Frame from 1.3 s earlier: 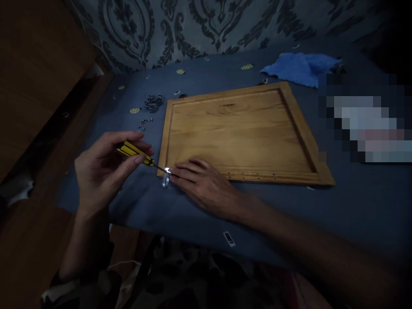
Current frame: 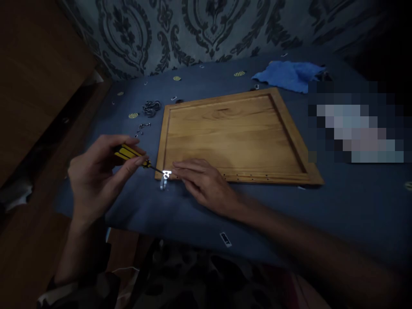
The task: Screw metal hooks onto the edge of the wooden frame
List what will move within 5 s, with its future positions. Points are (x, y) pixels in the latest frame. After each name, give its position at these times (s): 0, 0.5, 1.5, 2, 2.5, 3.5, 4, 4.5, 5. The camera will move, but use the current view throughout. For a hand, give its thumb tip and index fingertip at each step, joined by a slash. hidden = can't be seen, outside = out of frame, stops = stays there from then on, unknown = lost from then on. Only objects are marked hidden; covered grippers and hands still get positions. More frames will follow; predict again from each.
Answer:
yellow-handled screwdriver: (139, 159) (136, 154) (144, 149) (159, 153) (172, 145) (195, 130) stops
left hand: (145, 157)/(138, 140) (139, 147)/(133, 132) (138, 136)/(131, 139) (154, 145)/(149, 148) unknown
right hand: (182, 178)/(168, 174) (185, 176)/(170, 172) (178, 182)/(166, 177) (178, 181)/(167, 177) (181, 174)/(180, 163) (191, 168)/(183, 157) (191, 167)/(183, 162) stops

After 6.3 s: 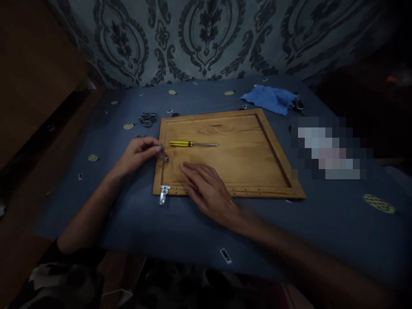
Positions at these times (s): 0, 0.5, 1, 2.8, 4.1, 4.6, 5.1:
silver metal hook: (164, 155) (175, 177) (176, 175) (185, 174) (178, 193) stops
left hand: (162, 147)/(162, 150) (181, 168)/(178, 174) (180, 167)/(179, 173) (179, 168)/(183, 165) (175, 207)/(191, 173) (178, 204)/(193, 175) (176, 203)/(190, 177)
right hand: (187, 184)/(177, 169) (183, 189)/(176, 185) (177, 185)/(176, 186) (183, 183)/(184, 182) (177, 201)/(177, 204) (183, 197)/(180, 203) (186, 196)/(180, 196)

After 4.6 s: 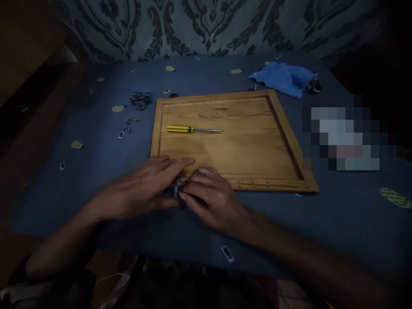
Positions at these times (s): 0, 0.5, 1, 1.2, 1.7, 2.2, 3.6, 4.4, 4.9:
left hand: (176, 198)/(194, 165) (173, 197)/(190, 168) (170, 197)/(187, 168) (170, 196)/(186, 168) (171, 198)/(186, 169) (170, 197)/(186, 169) (170, 198)/(184, 170) (170, 190)/(181, 160) (166, 178)/(169, 171)
right hand: (181, 190)/(178, 197) (186, 190)/(178, 190) (185, 191)/(176, 187) (184, 193)/(174, 189) (185, 192)/(174, 191) stops

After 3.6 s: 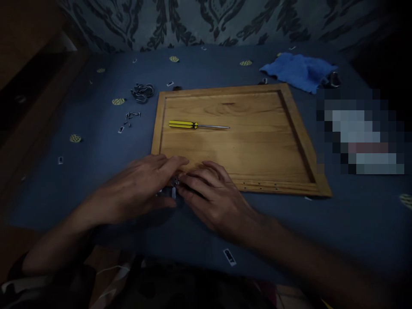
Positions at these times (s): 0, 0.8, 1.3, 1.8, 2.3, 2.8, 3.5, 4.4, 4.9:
left hand: (170, 197)/(186, 169) (171, 190)/(183, 157) (167, 177)/(170, 169) (174, 204)/(178, 183) (174, 199)/(173, 185) (175, 197)/(175, 184) (143, 133)/(144, 126) (136, 112)/(132, 105) (140, 119)/(138, 112)

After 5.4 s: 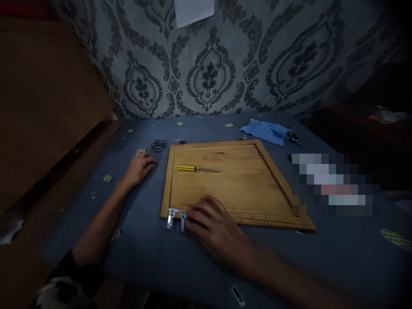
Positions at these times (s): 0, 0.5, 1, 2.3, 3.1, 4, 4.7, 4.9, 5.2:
small screw: hidden hidden (164, 170) (180, 190) hidden hidden (181, 184) (186, 187) (187, 209)
left hand: (156, 165)/(155, 161) (155, 164)/(153, 166) (163, 171)/(160, 172) (180, 190)/(175, 193) (185, 211)/(182, 214) (187, 211)/(179, 213) (182, 184)/(178, 184) (185, 188)/(184, 188) (189, 207)/(187, 208)

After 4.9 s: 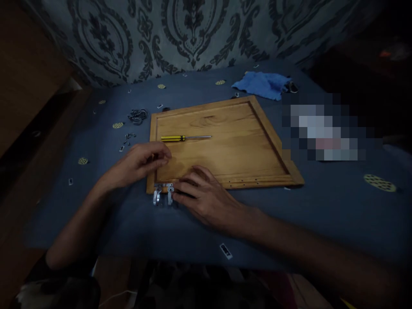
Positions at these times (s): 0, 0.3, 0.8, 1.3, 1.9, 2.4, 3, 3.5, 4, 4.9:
small screw: (170, 159) (172, 182) (172, 183) stops
left hand: (168, 160)/(168, 160) (174, 180)/(172, 181) (173, 182)/(169, 185) (172, 182)/(171, 181) (172, 186)/(170, 185) (172, 186)/(169, 189) (172, 187)/(169, 189) (170, 186)/(170, 188) (171, 186)/(171, 188) (171, 186)/(174, 188)

